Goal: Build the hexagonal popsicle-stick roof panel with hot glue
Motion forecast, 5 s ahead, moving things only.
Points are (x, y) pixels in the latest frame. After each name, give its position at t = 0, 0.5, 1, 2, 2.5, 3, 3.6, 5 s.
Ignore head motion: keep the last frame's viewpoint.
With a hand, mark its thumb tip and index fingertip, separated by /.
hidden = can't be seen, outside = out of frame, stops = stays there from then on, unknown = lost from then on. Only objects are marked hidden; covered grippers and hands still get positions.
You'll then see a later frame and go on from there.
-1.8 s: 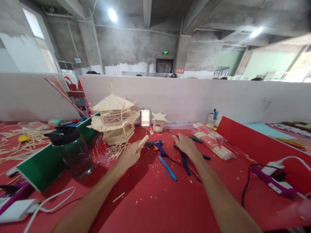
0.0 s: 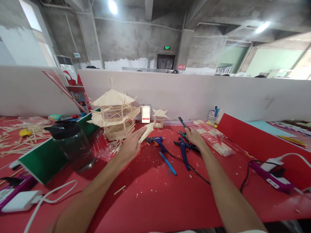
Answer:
hexagonal wooden stick panel: (146, 133) (148, 135) (151, 138) (155, 145) (155, 146) (152, 139) (147, 132) (149, 136)
red and black utility knife: (184, 125) (189, 125) (190, 126) (192, 140) stops
left hand: (141, 139)/(147, 128) (148, 137)/(151, 138) (149, 140)/(152, 137) (155, 145)/(158, 141) (152, 153)/(159, 139) (147, 138)/(148, 135) (142, 134)/(142, 129) unknown
right hand: (185, 129)/(184, 133) (186, 130)/(187, 129) (188, 133)/(188, 129) (161, 143)/(159, 138) (163, 139)/(161, 139) (164, 136)/(161, 134) (159, 139)/(159, 135) (160, 134)/(161, 128)

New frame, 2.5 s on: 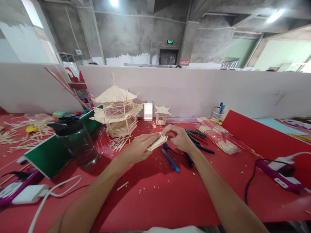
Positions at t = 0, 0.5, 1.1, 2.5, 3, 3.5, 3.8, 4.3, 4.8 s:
hexagonal wooden stick panel: (157, 142) (154, 136) (149, 129) (151, 133) (151, 138) (150, 138) (151, 140) (150, 140) (144, 135)
red and black utility knife: (196, 138) (196, 138) (196, 138) (196, 138) (196, 138) (193, 133) (191, 133) (186, 123) (163, 129)
left hand: (154, 150)/(162, 136) (149, 135)/(150, 131) (144, 131)/(144, 126) unknown
right hand: (166, 136)/(164, 136) (166, 133)/(164, 130) (161, 136)/(161, 132) (162, 131)/(163, 125) (157, 134)/(159, 134) (190, 136)/(191, 134) (188, 138)/(191, 137) (183, 127)/(182, 123) (162, 138)/(159, 129)

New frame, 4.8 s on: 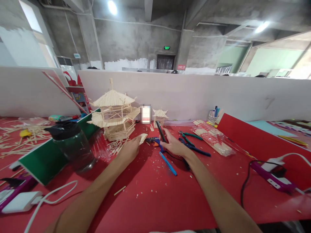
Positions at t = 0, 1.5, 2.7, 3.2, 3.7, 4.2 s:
red and black utility knife: (161, 133) (171, 133) (168, 132) (165, 135) (159, 137) (174, 132)
right hand: (160, 141)/(157, 132) (169, 134)/(166, 129) (165, 134)/(162, 128) (165, 137)/(163, 133) (158, 139)/(154, 133) (171, 133)/(169, 129)

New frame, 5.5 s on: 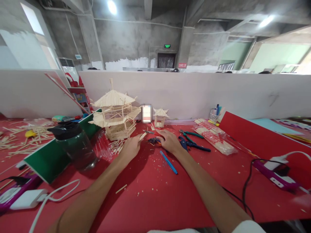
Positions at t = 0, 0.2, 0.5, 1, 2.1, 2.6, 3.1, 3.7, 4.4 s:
hexagonal wooden stick panel: (142, 137) (142, 136) (141, 136) (142, 134) (144, 137) (145, 131) (147, 132) (156, 134) (152, 138)
red and black utility knife: (157, 134) (156, 134) (155, 133) (156, 132) (159, 134) (191, 119) (186, 133) (189, 138) (189, 138)
left hand: (140, 140)/(145, 134) (140, 139)/(144, 135) (138, 139)/(141, 138) (141, 138)/(144, 129) (140, 141)/(145, 134) (139, 138)/(149, 128) (142, 139)/(154, 132) (139, 136)/(144, 124) (144, 137)/(143, 135)
right hand: (158, 136)/(155, 129) (157, 136)/(155, 130) (156, 137)/(156, 131) (159, 136)/(155, 128) (162, 136)/(161, 130) (185, 123)/(189, 122) (185, 136)/(187, 131) (161, 134)/(162, 130) (162, 133)/(162, 133)

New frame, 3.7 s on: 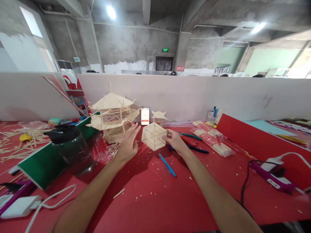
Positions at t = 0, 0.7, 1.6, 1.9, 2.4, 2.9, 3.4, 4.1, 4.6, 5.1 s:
hexagonal wooden stick panel: (155, 137) (151, 141) (151, 148) (151, 147) (151, 147) (147, 146) (148, 142) (146, 142) (145, 142) (143, 140)
red and black utility knife: (188, 140) (188, 140) (188, 140) (188, 140) (188, 140) (188, 140) (188, 140) (186, 135) (181, 123) (173, 125)
left hand: (137, 139)/(142, 126) (142, 140)/(141, 138) (144, 140)/(145, 138) (143, 139)/(144, 137) (143, 138)/(144, 136) (140, 135)/(140, 131) (146, 149)/(151, 139) (142, 148)/(147, 141) (143, 147)/(146, 140) (140, 146)/(143, 138)
right hand: (160, 137)/(160, 132) (161, 135)/(161, 136) (160, 135)/(158, 136) (160, 137)/(157, 136) (161, 136)/(157, 134) (156, 140)/(155, 133) (152, 140)/(156, 135) (189, 134)/(188, 134) (179, 126)/(178, 126) (171, 131)/(171, 130)

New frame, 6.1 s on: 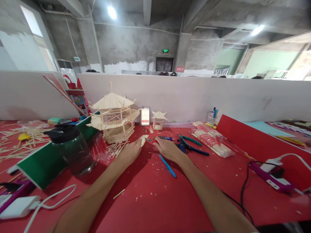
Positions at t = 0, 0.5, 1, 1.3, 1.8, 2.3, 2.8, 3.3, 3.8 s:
red and black utility knife: (155, 141) (159, 138) (162, 139) (156, 140) (161, 136) (159, 139) (159, 140) (158, 140) (162, 137)
right hand: (154, 143)/(155, 142) (158, 141)/(160, 140) (161, 141)/(162, 142) (156, 144)/(157, 143) (159, 140)/(159, 140) (160, 142)/(155, 138) (161, 142)/(156, 137) (159, 142)/(155, 135) (162, 139)/(158, 135)

